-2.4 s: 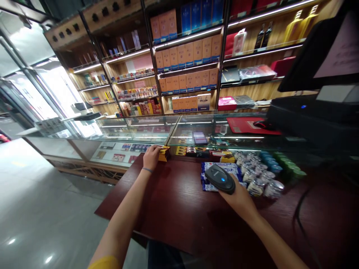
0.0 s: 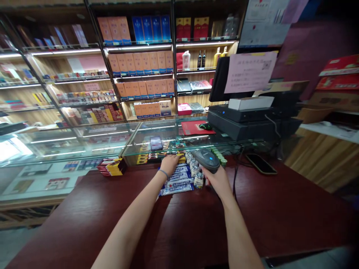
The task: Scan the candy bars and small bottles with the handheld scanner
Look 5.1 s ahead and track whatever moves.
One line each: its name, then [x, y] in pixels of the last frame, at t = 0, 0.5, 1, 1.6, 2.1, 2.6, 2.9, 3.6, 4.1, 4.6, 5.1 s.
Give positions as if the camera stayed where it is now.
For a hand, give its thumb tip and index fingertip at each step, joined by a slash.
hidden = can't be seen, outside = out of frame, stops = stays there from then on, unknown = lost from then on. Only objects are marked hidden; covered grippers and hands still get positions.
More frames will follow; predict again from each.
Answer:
black handheld barcode scanner: [206, 159] [202, 161] [173, 178] [164, 188] [167, 183] [171, 181] [171, 181] [171, 180] [182, 169] [203, 162] [205, 161]
small red and yellow candy box: [180, 155] [155, 157] [134, 168] [133, 168] [133, 166] [108, 159] [110, 162] [114, 161] stops
left hand: [177, 161]/[180, 159] [154, 161]/[153, 158] [135, 171]/[132, 170] [134, 171]/[132, 170] [131, 170]/[130, 170] [102, 166]/[105, 161] [101, 170]/[108, 166] [111, 168]/[116, 163] [124, 163]/[124, 156] [173, 171]/[174, 165] [176, 174]/[179, 169]
right hand: [201, 166]/[204, 165] [196, 168]/[198, 166] [171, 187]/[173, 175] [166, 199]/[165, 185] [167, 192]/[169, 181] [170, 190]/[172, 179] [169, 189]/[172, 180] [170, 188]/[172, 180] [180, 178]/[183, 168] [196, 169]/[199, 167] [197, 167]/[201, 169]

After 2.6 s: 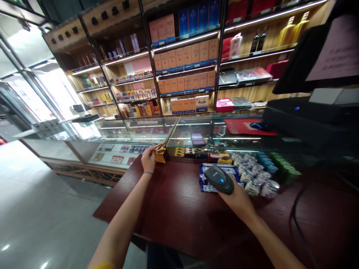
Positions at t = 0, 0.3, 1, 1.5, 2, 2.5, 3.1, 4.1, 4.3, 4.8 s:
black handheld barcode scanner: [219, 179] [219, 180] [220, 179] [235, 170] [269, 167] [274, 167] [259, 168] [217, 181] [221, 179] [223, 179]
blue and white candy bar: hidden hidden hidden hidden [226, 169] [228, 169] [191, 160] [184, 165] [174, 153] [157, 165]
left hand: [154, 152]/[156, 148] [152, 155]/[156, 153] [158, 155]/[162, 151] [170, 152]/[170, 146] [219, 170]/[220, 163] [222, 174]/[225, 170] [192, 160]/[192, 156] [186, 163]/[185, 160] [174, 155]/[173, 151] [154, 166]/[157, 167]
right hand: [218, 188]/[220, 178] [218, 187]/[220, 179] [218, 187]/[220, 178] [233, 178]/[235, 169] [258, 173]/[260, 172] [261, 172]/[264, 174] [248, 174]/[249, 178] [218, 191]/[218, 179] [220, 189]/[222, 177] [222, 188]/[224, 178]

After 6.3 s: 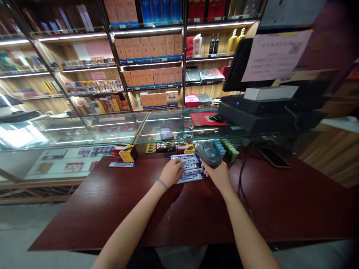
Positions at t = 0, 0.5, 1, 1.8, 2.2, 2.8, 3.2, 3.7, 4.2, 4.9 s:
black handheld barcode scanner: [203, 158] [210, 153] [198, 161] [180, 173] [183, 171] [187, 168] [189, 166] [204, 156] [219, 152] [187, 167]
blue and white candy bar: [190, 165] [191, 166] [156, 159] [153, 165] [149, 156] [123, 167] [122, 166] [118, 168] stops
blue and white candy bar: hidden hidden hidden hidden hidden hidden hidden [182, 161] [190, 160] [155, 164]
left hand: [184, 169]/[185, 164] [184, 170]/[189, 167] [155, 156]/[157, 155] [156, 163]/[156, 161] [148, 158]/[149, 155] [118, 170]/[122, 168] [117, 173]/[123, 167] [159, 167]/[162, 163] [185, 166]/[188, 161] [156, 164]/[158, 162]

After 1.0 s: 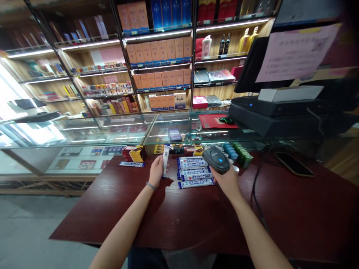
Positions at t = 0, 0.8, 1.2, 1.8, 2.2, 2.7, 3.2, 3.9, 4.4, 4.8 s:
black handheld barcode scanner: [209, 165] [189, 176] [193, 174] [197, 171] [199, 169] [215, 160] [231, 156] [196, 169] [192, 174] [194, 171]
blue and white candy bar: [165, 160] [162, 166] [159, 157] [133, 166] [132, 166] [128, 167] stops
blue and white candy bar: hidden hidden hidden hidden hidden [192, 164] [199, 163] [165, 166] [164, 166] [152, 157]
left hand: [164, 157]/[166, 156] [165, 165]/[165, 163] [157, 159]/[158, 156] [128, 169]/[132, 168] [127, 172]/[133, 167] [168, 169]/[171, 164] [194, 168]/[197, 164] [165, 165]/[167, 164] [164, 165]/[166, 163] [147, 162]/[150, 160]

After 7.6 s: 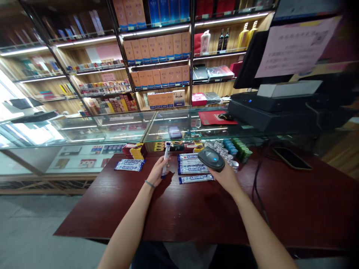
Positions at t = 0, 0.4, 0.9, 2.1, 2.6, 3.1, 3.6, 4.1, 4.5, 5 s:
black handheld barcode scanner: [211, 158] [194, 170] [197, 167] [200, 166] [212, 159] [219, 157] [216, 158] [200, 169] [202, 167] [203, 166]
blue and white candy bar: [166, 159] [168, 161] [162, 155] [133, 165] [128, 168] [128, 168] [128, 168] [128, 168] [128, 168] hidden
blue and white candy bar: [196, 179] [196, 179] [196, 179] [196, 179] [196, 179] [204, 179] [172, 160] [172, 160] [164, 155] [134, 163]
left hand: [168, 158]/[170, 156] [170, 160]/[170, 158] [163, 156]/[164, 152] [134, 165]/[136, 158] [167, 165]/[169, 160] [200, 183]/[198, 178] [172, 159]/[173, 159] [175, 163]/[174, 158] [165, 157]/[165, 154] [129, 166]/[134, 163]
right hand: [208, 166]/[211, 155] [196, 179]/[195, 167] [197, 176]/[198, 165] [199, 174]/[201, 164] [211, 167]/[212, 156] [216, 165]/[217, 157] [210, 166]/[213, 158] [200, 178]/[200, 166] [201, 176]/[202, 164] [203, 174]/[203, 164]

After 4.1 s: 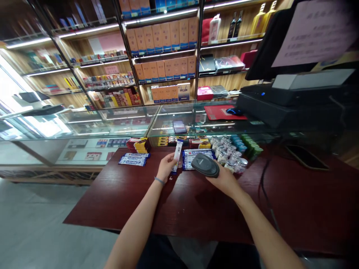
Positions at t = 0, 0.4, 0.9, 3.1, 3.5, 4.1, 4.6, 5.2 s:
black handheld barcode scanner: [205, 166] [207, 163] [209, 163] [229, 154] [205, 165] [208, 164] stops
blue and white candy bar: [177, 156] [169, 151] [138, 158] [133, 158] [133, 158] [133, 158] hidden hidden
blue and white candy bar: hidden hidden hidden [189, 152] [176, 159] [165, 150] [135, 158] [133, 158]
left hand: [179, 159]/[178, 154] [169, 152]/[169, 149] [133, 161]/[137, 158] [187, 155]/[188, 152] [177, 160]/[178, 157] [166, 150]/[165, 146] [131, 161]/[134, 161] [130, 166]/[134, 160]
right hand: [205, 175]/[205, 163] [207, 173]/[208, 161] [208, 171]/[209, 160] [221, 161]/[225, 154] [207, 175]/[207, 162] [208, 173]/[209, 161] stops

